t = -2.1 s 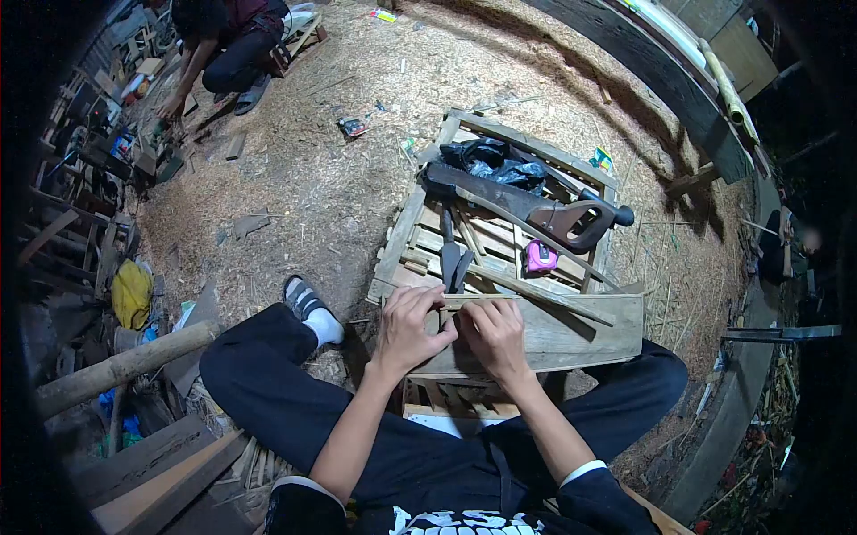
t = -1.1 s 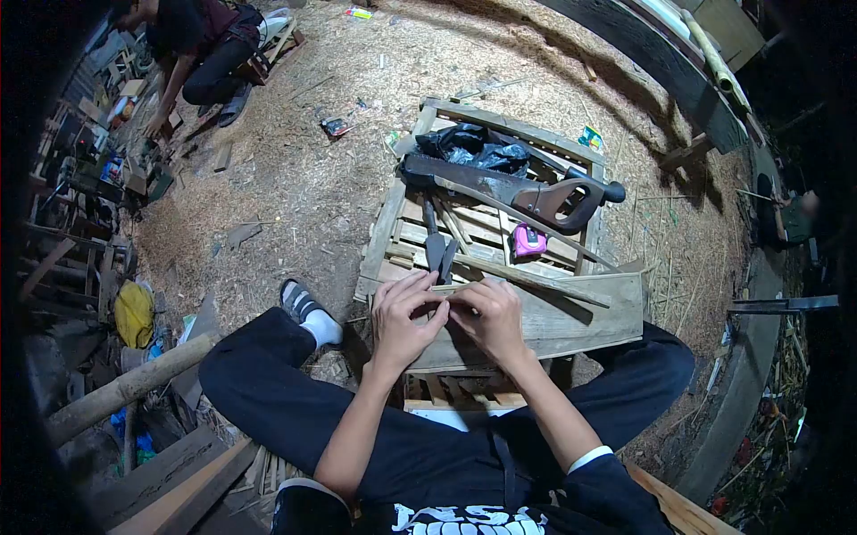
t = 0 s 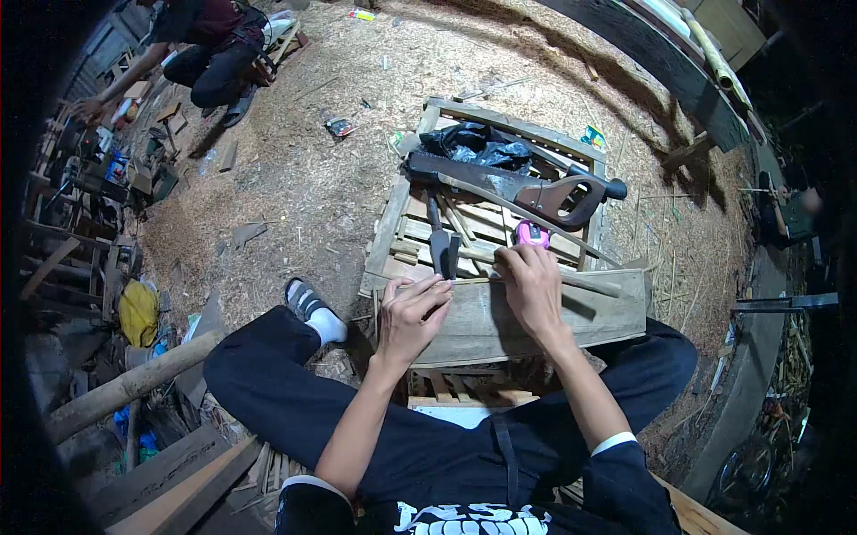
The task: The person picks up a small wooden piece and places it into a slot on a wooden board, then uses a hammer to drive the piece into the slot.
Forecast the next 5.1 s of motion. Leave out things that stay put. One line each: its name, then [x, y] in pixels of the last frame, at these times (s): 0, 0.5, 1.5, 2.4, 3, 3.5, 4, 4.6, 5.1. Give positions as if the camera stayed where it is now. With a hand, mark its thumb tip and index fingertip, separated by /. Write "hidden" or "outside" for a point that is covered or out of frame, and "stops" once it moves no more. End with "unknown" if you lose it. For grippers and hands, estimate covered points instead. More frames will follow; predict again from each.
hammer with wooden handle: [510, 263] [500, 315] [501, 315] [504, 309] [485, 336] stops
right hand: [499, 265]/[501, 249] [498, 322]/[497, 305] [496, 318]/[497, 302] [501, 314]/[504, 297] [486, 344]/[488, 326] [484, 341]/[488, 317] stops

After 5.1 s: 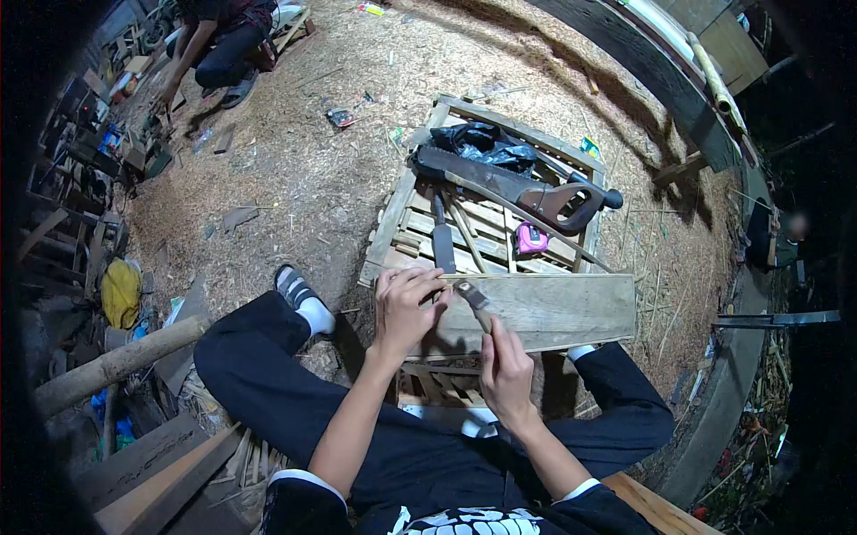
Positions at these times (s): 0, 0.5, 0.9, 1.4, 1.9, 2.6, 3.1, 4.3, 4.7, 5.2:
hammer with wooden handle: [487, 325] [489, 326] [481, 320] [482, 320] [484, 323] [486, 332] [486, 331] [602, 325] [606, 325] [599, 323]
wide grey wooden board: [516, 312] [516, 312] [516, 312] [516, 312] [516, 312] [516, 312] [516, 312] [621, 339] [633, 334] [629, 331]
thin bamboo strip: [477, 276] [477, 275] [477, 276] [478, 275] [478, 275] [476, 275] [474, 276] [575, 288] [599, 283] [602, 284]
left hand: [445, 292]/[440, 281] [443, 293]/[441, 281] [443, 291]/[441, 279] [445, 293]/[441, 281] [444, 295]/[442, 282] [435, 291]/[435, 280] [436, 292]/[436, 280] [520, 353]/[569, 289] [574, 317]/[591, 261] [575, 301]/[587, 272]
right hand: [482, 334]/[487, 307] [482, 334]/[489, 308] [481, 333]/[485, 305] [482, 332]/[487, 306] [482, 335]/[489, 307] [480, 338]/[487, 309] [481, 340]/[487, 308] [601, 333]/[606, 314] [607, 332]/[607, 320] [598, 331]/[604, 317]

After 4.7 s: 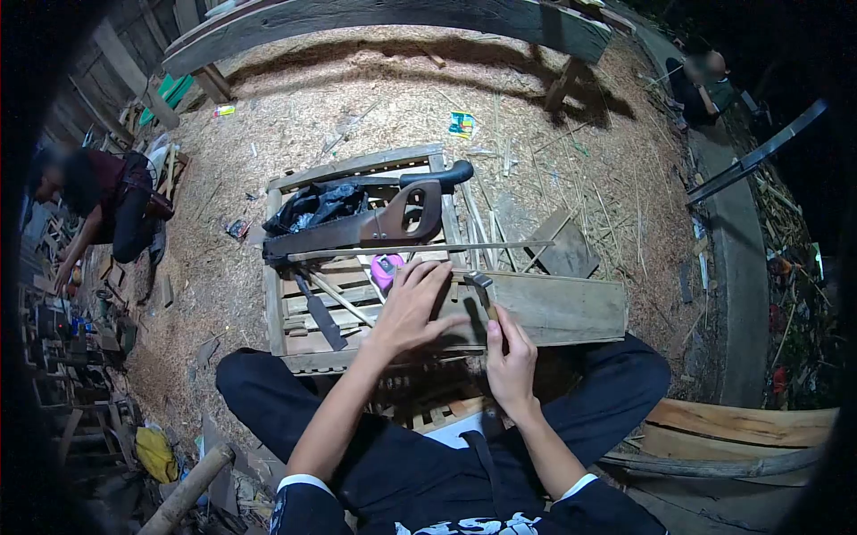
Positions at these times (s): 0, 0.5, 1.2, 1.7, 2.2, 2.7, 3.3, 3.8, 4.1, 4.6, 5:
left hand: [461, 318]/[447, 256] [454, 302]/[451, 267] stops

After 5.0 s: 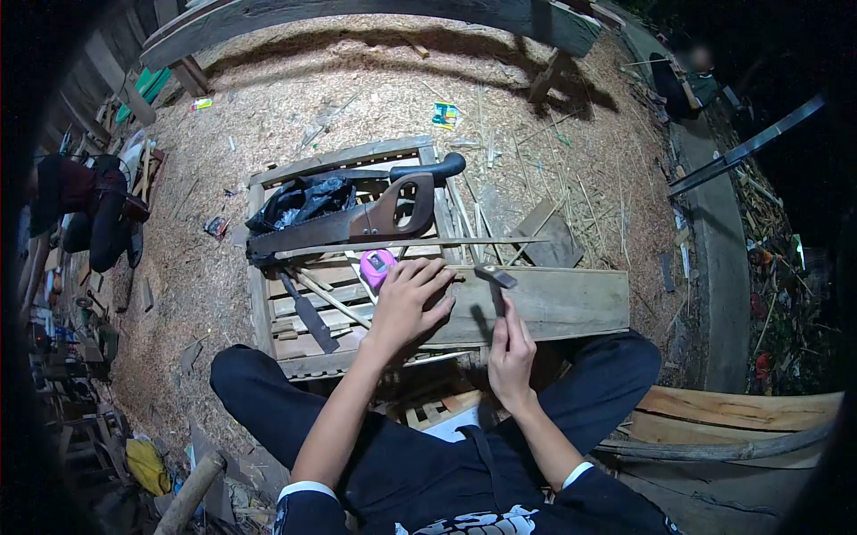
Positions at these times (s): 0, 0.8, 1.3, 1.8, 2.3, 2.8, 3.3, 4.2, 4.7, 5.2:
hammer with wooden handle: [501, 305] [492, 294] [499, 290] [495, 286] stops
thin bamboo strip: [470, 266] [470, 266] [472, 266] [472, 266] [482, 266] stops
left hand: [450, 297]/[451, 266] [451, 298]/[451, 266] [450, 299]/[449, 265] [451, 298]/[439, 254] [438, 303]/[434, 250] [439, 303]/[435, 253] [440, 300]/[435, 253] [444, 294]/[446, 265] stops
right hand: [494, 316]/[497, 293] [490, 308]/[493, 284] [499, 300]/[502, 282] [497, 297]/[500, 279] [497, 292]/[500, 277] [495, 297]/[496, 283] [496, 296]/[495, 282] [496, 299]/[496, 283] [501, 299]/[503, 282] [495, 293]/[496, 276]

